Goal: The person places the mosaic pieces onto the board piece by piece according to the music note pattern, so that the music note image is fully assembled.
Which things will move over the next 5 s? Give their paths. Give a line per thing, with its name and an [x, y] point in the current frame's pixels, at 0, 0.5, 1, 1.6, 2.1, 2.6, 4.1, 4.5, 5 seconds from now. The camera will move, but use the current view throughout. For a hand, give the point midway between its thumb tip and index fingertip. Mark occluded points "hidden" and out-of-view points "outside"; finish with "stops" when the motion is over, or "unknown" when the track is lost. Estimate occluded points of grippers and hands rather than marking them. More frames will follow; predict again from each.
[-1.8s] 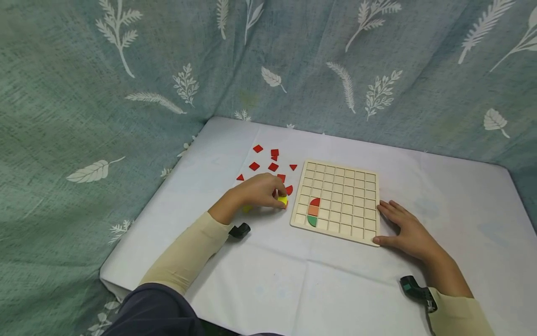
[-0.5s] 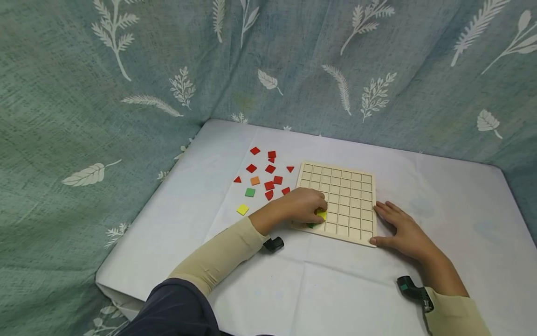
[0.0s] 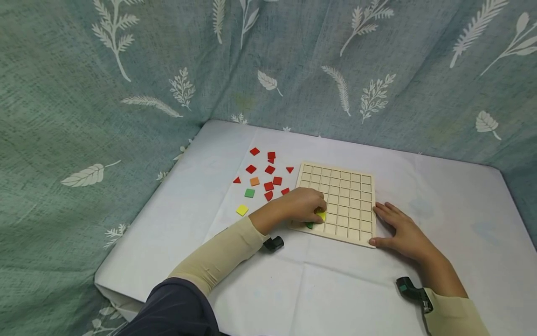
yellow square tile: [242, 210] [242, 210] [242, 210] [242, 210] [242, 210] [253, 206] [317, 221] stops
left hand: [311, 219] [298, 217] [266, 215] [239, 211] [234, 213] [246, 209] [306, 224] [308, 227] [309, 228]

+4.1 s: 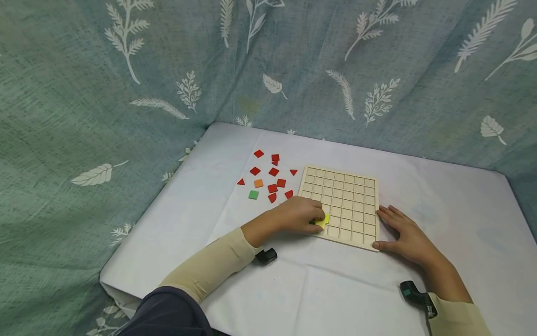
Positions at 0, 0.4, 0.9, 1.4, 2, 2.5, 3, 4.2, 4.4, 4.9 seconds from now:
left hand: [310, 226] [312, 229] [312, 230] [311, 228] [311, 229] [312, 231] [303, 226] [250, 190] [254, 193] [266, 199]

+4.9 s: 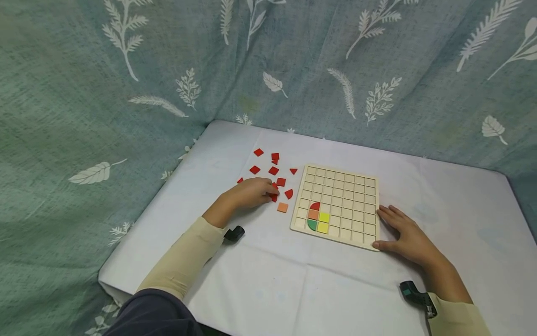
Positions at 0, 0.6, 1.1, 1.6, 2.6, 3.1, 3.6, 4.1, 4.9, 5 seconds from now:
red quarter-circle tile: [274, 198] [280, 194] [286, 191] [303, 196] [325, 208] stops
left hand: [266, 198] [270, 194] [278, 196] [295, 199] [316, 207] [317, 207] [315, 205] [314, 205] [308, 202] [306, 202]

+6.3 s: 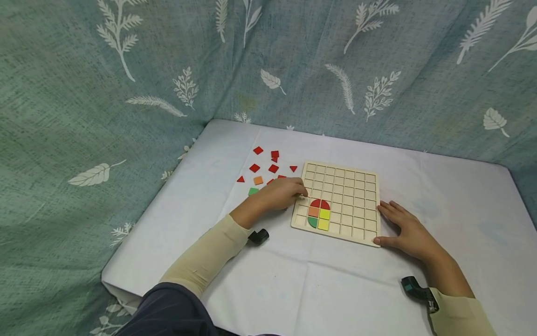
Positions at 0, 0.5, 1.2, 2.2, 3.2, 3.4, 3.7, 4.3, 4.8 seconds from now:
left hand: [294, 198] [285, 196] [276, 197] [244, 189] [237, 174] [236, 175] [243, 173] [275, 179] [281, 193]

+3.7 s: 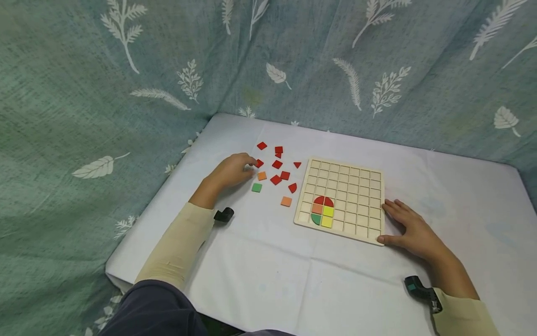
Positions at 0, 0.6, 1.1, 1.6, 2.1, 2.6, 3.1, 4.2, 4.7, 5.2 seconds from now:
red quarter-circle tile: [293, 188] [293, 188] [294, 187] [298, 189] [293, 186] [293, 186] [295, 195] [294, 192] [305, 196] [318, 204]
left hand: [247, 169] [279, 175] [285, 189] [289, 187] [285, 188] [284, 188] [291, 185] [283, 194] [296, 196] [308, 204]

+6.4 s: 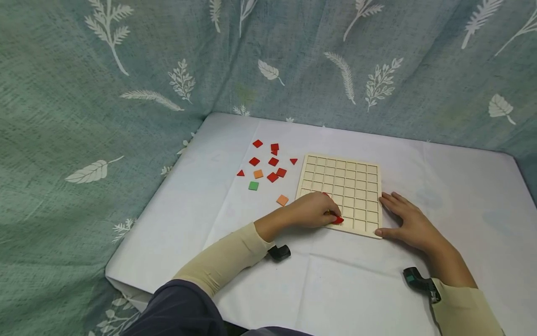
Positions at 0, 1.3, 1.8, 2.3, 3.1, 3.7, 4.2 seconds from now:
orange square tile: [283, 200] [283, 200] [283, 200] [283, 200] [283, 200] [281, 201] [305, 195]
left hand: [327, 219] [325, 219] [320, 215] [282, 197] [265, 197] [275, 201] [297, 197]

